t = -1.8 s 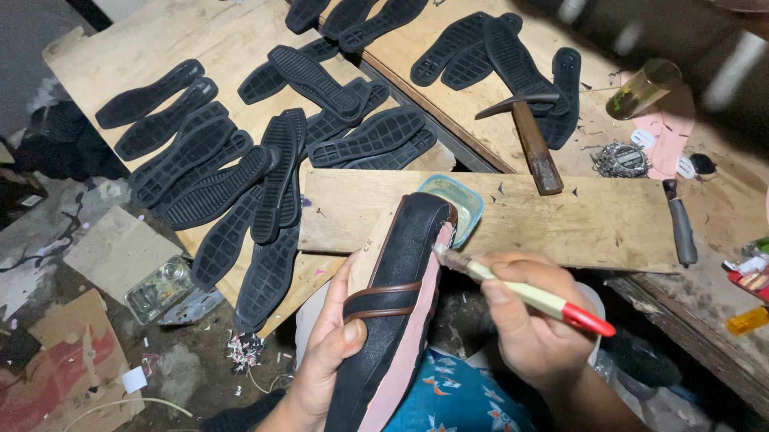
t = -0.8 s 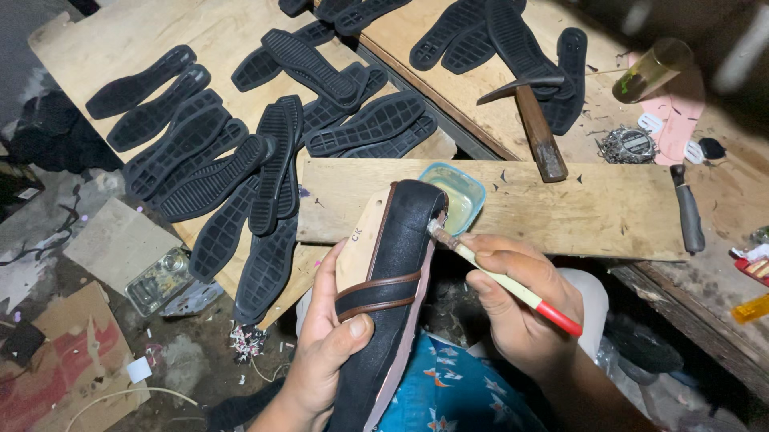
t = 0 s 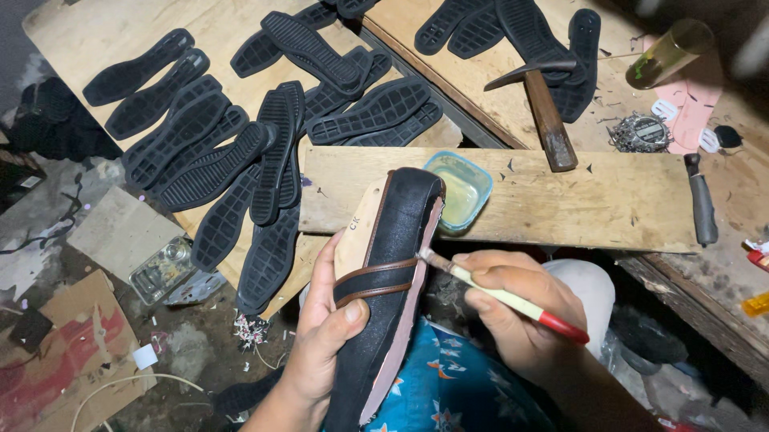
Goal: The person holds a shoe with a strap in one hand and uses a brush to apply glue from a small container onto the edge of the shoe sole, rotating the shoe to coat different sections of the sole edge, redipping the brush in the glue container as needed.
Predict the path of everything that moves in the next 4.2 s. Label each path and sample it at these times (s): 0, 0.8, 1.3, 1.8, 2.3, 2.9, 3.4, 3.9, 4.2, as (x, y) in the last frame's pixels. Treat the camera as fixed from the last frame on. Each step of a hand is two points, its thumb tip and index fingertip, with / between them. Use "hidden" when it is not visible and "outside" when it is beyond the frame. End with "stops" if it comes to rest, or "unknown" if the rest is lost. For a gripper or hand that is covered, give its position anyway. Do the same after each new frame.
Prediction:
black shoe with brown-trimmed strap: (384, 292) (385, 291) (381, 290) (380, 287) (388, 287) (382, 283) (383, 282) (357, 280) (352, 287)
cream brush with red-tipped handle: (502, 296) (499, 289) (497, 290) (493, 292) (491, 294) (473, 314) (477, 315) (485, 179) (460, 182)
left hand: (360, 303)/(354, 228) (364, 301)/(358, 227) (361, 302)/(352, 228) (362, 299)/(349, 226) (365, 295)/(362, 227) (355, 289)/(350, 230) (356, 287)/(352, 227) (311, 275)/(359, 251) (300, 279)/(372, 278)
right hand: (472, 292)/(487, 274) (466, 287)/(480, 268) (468, 291)/(476, 274) (462, 293)/(473, 273) (459, 292)/(476, 270) (437, 311)/(456, 285) (443, 311)/(458, 287) (469, 191)/(478, 180) (450, 193)/(461, 181)

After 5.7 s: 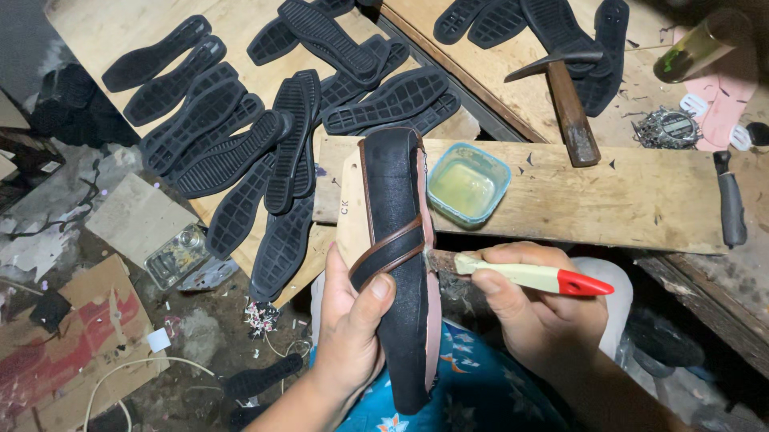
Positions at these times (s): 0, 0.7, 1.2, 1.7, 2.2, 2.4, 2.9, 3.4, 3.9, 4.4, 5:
black shoe with brown-trimmed strap: (392, 258) (398, 267) (390, 257) (388, 250) (390, 247) (390, 244) (381, 235) (402, 233) (397, 231) (392, 229) (383, 229)
cream brush with red-tipped handle: (519, 274) (507, 292) (518, 288) (528, 301) (515, 291) (517, 289) (503, 344) (526, 284) (510, 292) (504, 310) (490, 332)
left hand: (383, 275)/(378, 228) (369, 263)/(385, 232) (373, 274)/(378, 229) (375, 270)/(376, 221) (377, 260)/(376, 218) (378, 257)/(376, 216) (373, 246)/(365, 211) (373, 258)/(380, 187) (377, 258)/(378, 184) (377, 254)/(371, 182) (375, 247)/(362, 186)
right hand: (488, 279)/(497, 257) (474, 295)/(488, 269) (483, 295)/(492, 270) (493, 302)/(506, 276) (482, 292)/(494, 266) (485, 291)/(491, 266) (468, 340)/(480, 318) (472, 275)/(485, 249) (460, 283)/(469, 257) (452, 302)/(461, 272) (439, 325)/(448, 294)

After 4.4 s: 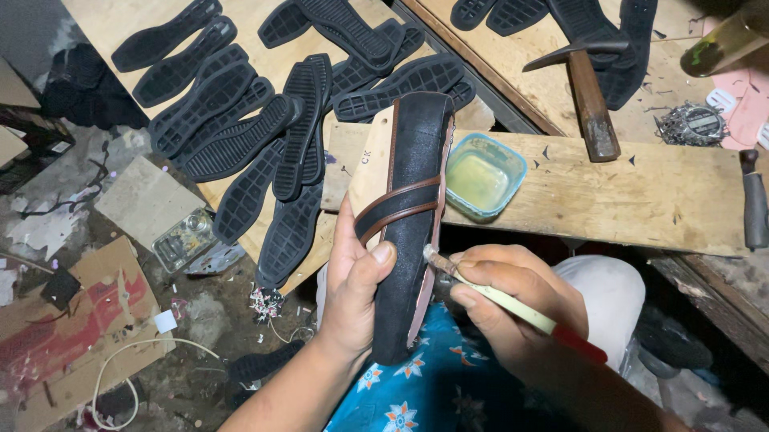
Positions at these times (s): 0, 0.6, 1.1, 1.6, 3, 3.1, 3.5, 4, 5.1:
black shoe with brown-trimmed strap: (402, 220) (393, 220) (401, 232) (389, 220) (385, 223) (385, 223) (369, 238) (330, 230) (327, 224)
cream brush with red-tipped handle: (514, 306) (500, 328) (518, 213) (510, 319) (505, 317) (503, 327) (578, 233) (496, 159) (588, 198)
left hand: (387, 245)/(382, 171) (385, 237)/(372, 175) (373, 253)/(387, 193) (383, 245)/(367, 188) (382, 233)/(369, 193) (381, 233)/(364, 193) (333, 227)/(338, 186) (270, 210)/(328, 195) (361, 263)/(300, 190)
right hand: (461, 296)/(472, 266) (447, 319)/(459, 289) (479, 220)/(481, 204) (452, 297)/(471, 277) (452, 314)/(467, 289) (449, 323)/(463, 297) (536, 229)/(539, 213) (482, 172)/(491, 154) (574, 196)/(559, 191)

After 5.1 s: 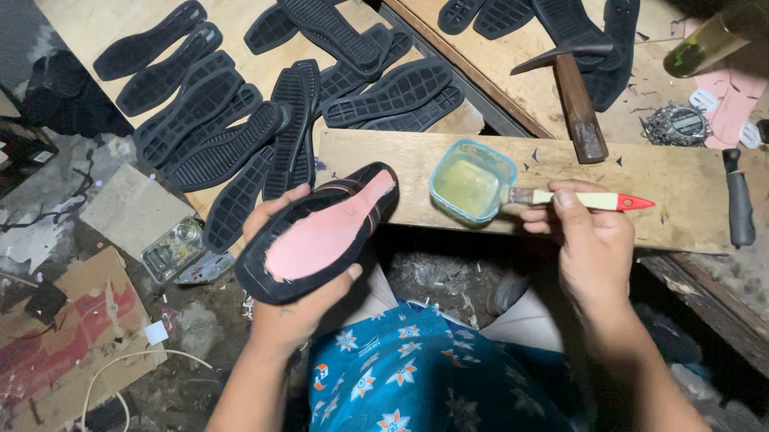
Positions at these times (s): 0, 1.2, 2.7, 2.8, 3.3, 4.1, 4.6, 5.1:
black shoe with brown-trimmed strap: (318, 233) (386, 227) (380, 227) (380, 228) (380, 230) (379, 232) stops
cream brush with red-tipped handle: (578, 199) (529, 268) (517, 323) (517, 329) (528, 336) (510, 349) (503, 357) (496, 345)
left hand: (354, 272)/(290, 199) (413, 259)/(387, 247) (416, 263)/(377, 230) (414, 259)/(375, 228) (409, 253)/(372, 216) (412, 255)/(369, 215) (410, 254)/(364, 210) (425, 274)/(363, 208)
right hand: (565, 198)/(549, 193) (487, 271)/(488, 249) (467, 321)/(473, 292) (468, 329)/(474, 299) (477, 329)/(482, 309) (464, 342)/(467, 312) (457, 346)/(460, 321) (455, 340)/(456, 308)

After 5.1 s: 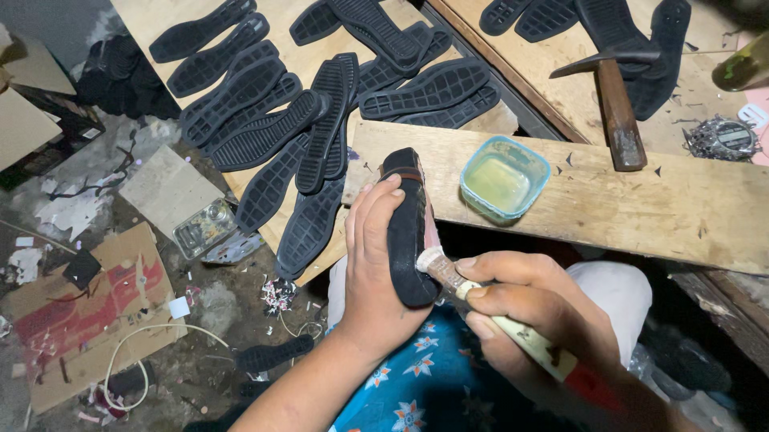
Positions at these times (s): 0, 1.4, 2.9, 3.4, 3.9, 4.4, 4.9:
black shoe with brown-trimmed strap: (406, 223) (410, 255) (436, 279) (433, 277) (433, 277) (428, 271) (427, 267)
cream brush with red-tipped handle: (519, 336) (520, 166) (567, 268) (564, 293) (555, 297) (543, 308) (543, 306)
left hand: (450, 265)/(396, 193) (443, 311)/(394, 204) (455, 344)/(446, 231) (452, 339)/(442, 228) (454, 339)/(440, 226) (452, 330)/(425, 216) (452, 325)/(420, 209)
right hand: (476, 329)/(482, 296) (506, 178)/(517, 166) (526, 272)/(523, 257) (513, 293)/(518, 271) (505, 289)/(509, 267) (497, 305)/(502, 279) (496, 301)/(503, 275)

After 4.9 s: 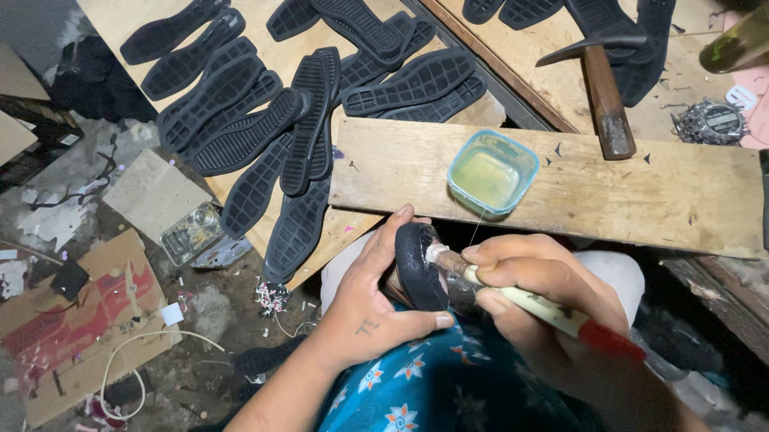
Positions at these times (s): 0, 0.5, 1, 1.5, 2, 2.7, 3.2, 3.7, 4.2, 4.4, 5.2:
black shoe with brown-trimmed strap: (418, 268) (416, 263) (425, 257) (422, 253) (418, 250) (415, 250) (345, 231) (322, 284) (350, 264) (372, 259) (412, 257)
cream brush with red-tipped handle: (536, 306) (527, 314) (538, 288) (519, 284) (517, 287) (526, 290) (523, 226) (507, 161) (547, 187) (596, 197) (588, 199)
left hand: (445, 326)/(409, 208) (445, 321)/(401, 201) (448, 311)/(401, 189) (451, 311)/(403, 188) (446, 304)/(400, 185) (433, 296)/(383, 181) (357, 248)/(280, 157) (297, 224)/(364, 220) (295, 234)/(378, 230) (326, 257)/(368, 211) (395, 287)/(402, 205)
right hand: (488, 303)/(494, 276) (484, 311)/(486, 279) (491, 280)/(494, 256) (478, 279)/(479, 253) (479, 281)/(478, 256) (490, 294)/(482, 276) (503, 239)/(507, 230) (492, 177)/(502, 163) (533, 195)/(534, 182) (565, 201)/(565, 192) (549, 195)/(554, 176)

